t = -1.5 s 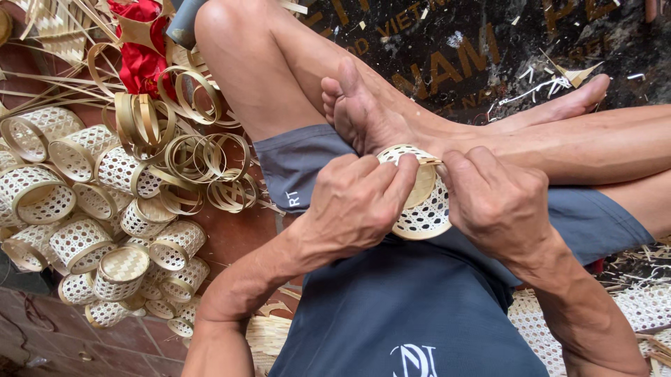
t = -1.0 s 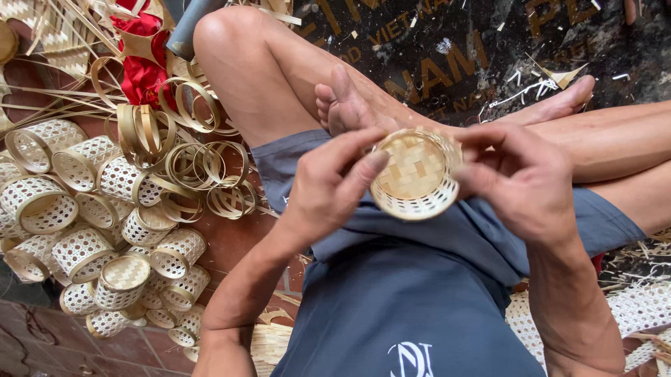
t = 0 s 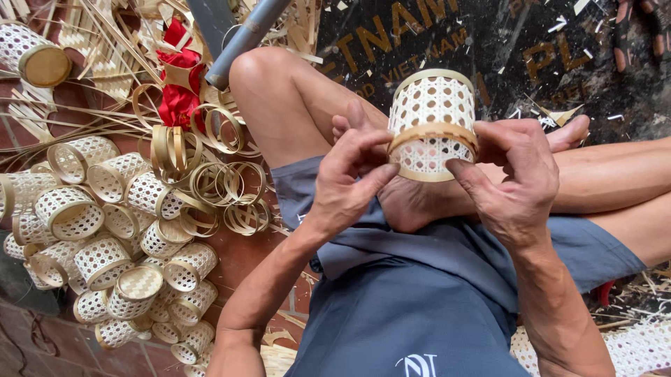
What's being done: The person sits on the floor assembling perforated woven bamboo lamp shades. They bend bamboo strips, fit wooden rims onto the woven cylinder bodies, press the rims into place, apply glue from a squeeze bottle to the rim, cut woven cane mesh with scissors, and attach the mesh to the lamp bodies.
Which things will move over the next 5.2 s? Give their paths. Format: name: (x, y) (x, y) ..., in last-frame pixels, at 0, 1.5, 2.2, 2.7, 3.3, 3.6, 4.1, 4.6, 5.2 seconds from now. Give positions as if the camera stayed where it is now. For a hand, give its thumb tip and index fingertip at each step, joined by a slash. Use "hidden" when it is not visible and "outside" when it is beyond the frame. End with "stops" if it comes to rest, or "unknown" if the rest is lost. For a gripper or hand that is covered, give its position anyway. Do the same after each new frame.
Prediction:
perforated woven bamboo lamp shade with rim: (432, 126) (455, 196) (459, 215) (447, 209) (428, 218) (426, 217) (430, 191) (446, 182) (448, 189)
left hand: (390, 169)/(387, 136) (447, 254)/(477, 162) (422, 259)/(491, 181) (420, 248)/(463, 179) (412, 222)/(439, 207) (414, 223)/(439, 204) (452, 213)/(444, 154) (359, 149)/(338, 145) (448, 198)/(457, 161)
right hand: (457, 164)/(484, 136) (484, 196)/(490, 192) (483, 207)/(505, 210) (475, 194)/(494, 187) (454, 221)/(469, 215) (448, 216)/(470, 219) (469, 219)/(488, 193) (472, 212)/(488, 198) (470, 216)/(483, 202)

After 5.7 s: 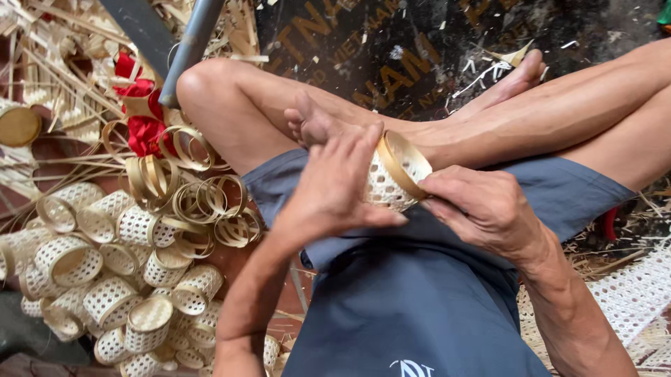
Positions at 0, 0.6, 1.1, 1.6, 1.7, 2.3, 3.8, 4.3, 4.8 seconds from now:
perforated woven bamboo lamp shade with rim: (393, 172) (398, 164) (407, 167) (392, 155) (393, 156) (394, 151) (420, 78) stops
left hand: (397, 219)/(379, 119) (407, 210)/(387, 121) (410, 211)/(395, 129) (379, 180)/(386, 139) (381, 181)/(390, 142) (384, 197)/(403, 147) (387, 72)/(384, 60) (380, 89)/(379, 73) (395, 93)/(394, 68)
right hand: (426, 199)/(426, 179) (431, 184)/(434, 164) (440, 182)/(444, 172) (425, 172)/(430, 151) (427, 173)/(431, 157) (435, 181)/(439, 151) (578, 20)/(586, 0) unknown

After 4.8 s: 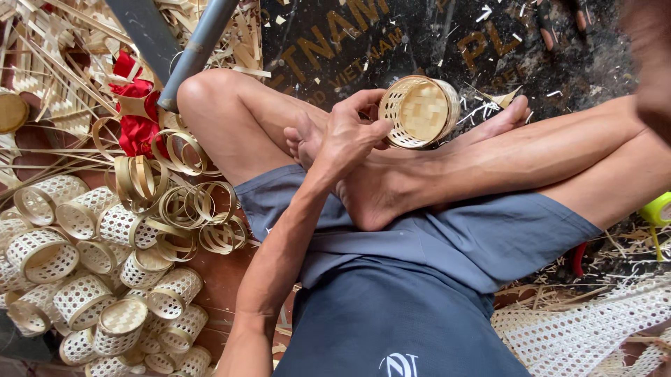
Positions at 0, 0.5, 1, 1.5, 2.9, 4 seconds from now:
perforated woven bamboo lamp shade with rim: (419, 111) (421, 132) (411, 149) (407, 168) (383, 167) (389, 187)
thin bamboo binding strip: hidden (494, 87) (493, 263) hidden (445, 186) (433, 188)
left hand: (390, 121)/(391, 96) (385, 142)/(380, 119) (373, 176)/(369, 156) (379, 180)/(376, 155) (377, 202)/(370, 182) (364, 221)/(359, 190)

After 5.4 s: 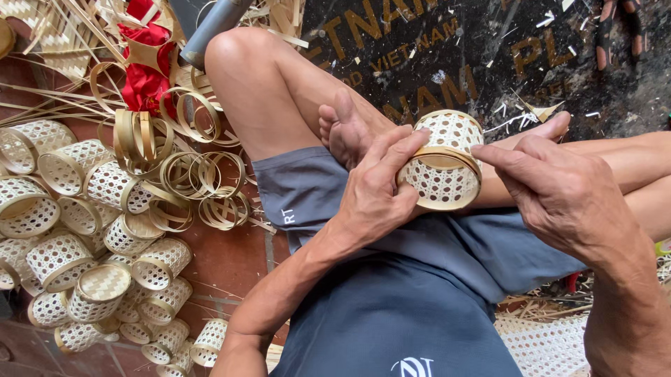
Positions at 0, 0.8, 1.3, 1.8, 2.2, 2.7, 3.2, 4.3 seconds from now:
perforated woven bamboo lamp shade with rim: (442, 160) (453, 137) (452, 117) (451, 129) (450, 131) (451, 129) (449, 130) (441, 124)
thin bamboo binding strip: (468, 159) (472, 104) (458, 86) (627, 96) (623, 93) (633, 91) (530, 227) hidden
left hand: (404, 182)/(422, 129) (427, 151)/(433, 94) (425, 127)/(435, 78) (437, 113)/(436, 100) (437, 108)/(436, 110) (440, 109)/(434, 111) (438, 109)/(430, 112) (426, 110)/(413, 109)
right hand: (510, 174)/(480, 147) (505, 112)/(489, 101) (491, 90)/(472, 81) (496, 101)/(462, 93) (487, 111)/(452, 101) (469, 102)/(470, 95) (463, 108)/(463, 102) (451, 94)/(447, 92)

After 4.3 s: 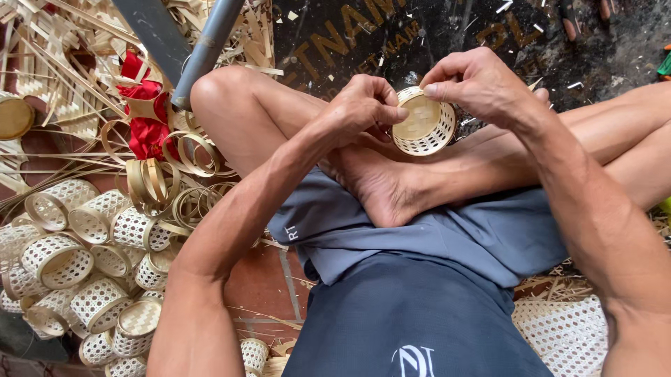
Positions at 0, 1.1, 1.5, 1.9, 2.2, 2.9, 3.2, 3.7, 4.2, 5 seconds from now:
thin bamboo binding strip: hidden hidden (553, 318) hidden hidden hidden hidden (517, 289) hidden hidden
left hand: (405, 111)/(393, 112) (415, 116)/(407, 109) (408, 133)/(398, 121) (407, 149)/(405, 131) (404, 119)/(395, 111) (406, 101)/(405, 94) (405, 99)/(402, 98) (422, 94)/(418, 91) (401, 98)/(395, 101) (406, 94)/(398, 96)
right hand: (427, 92)/(423, 90) (429, 115)/(433, 107) (421, 133)/(432, 116) (423, 148)/(437, 131) (423, 120)/(430, 98) (441, 87)/(451, 81) (435, 99)/(431, 90) (432, 91)/(431, 89) (439, 86)/(439, 82) (412, 91)/(410, 87)

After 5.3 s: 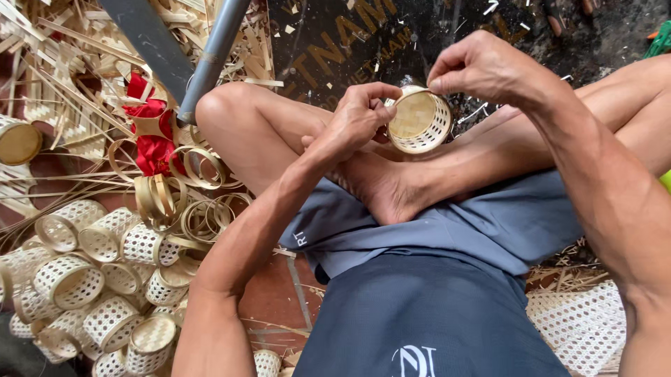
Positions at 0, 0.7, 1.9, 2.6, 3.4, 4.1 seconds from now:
perforated woven bamboo lamp shade with rim: (418, 119) (414, 124) (389, 118) (389, 114) (395, 114) (400, 115)
thin bamboo binding strip: hidden hidden hidden (489, 228) (522, 157) (560, 75)
left hand: (397, 107)/(401, 98) (414, 96)/(406, 96) (383, 100)/(367, 97) (388, 87)/(380, 82) (381, 99)/(372, 99) (386, 101)/(375, 101)
right hand: (431, 89)/(426, 84) (435, 97)/(435, 94) (386, 87)/(389, 78) (396, 77)/(395, 79) (403, 84)/(403, 82) (412, 79)/(414, 71)

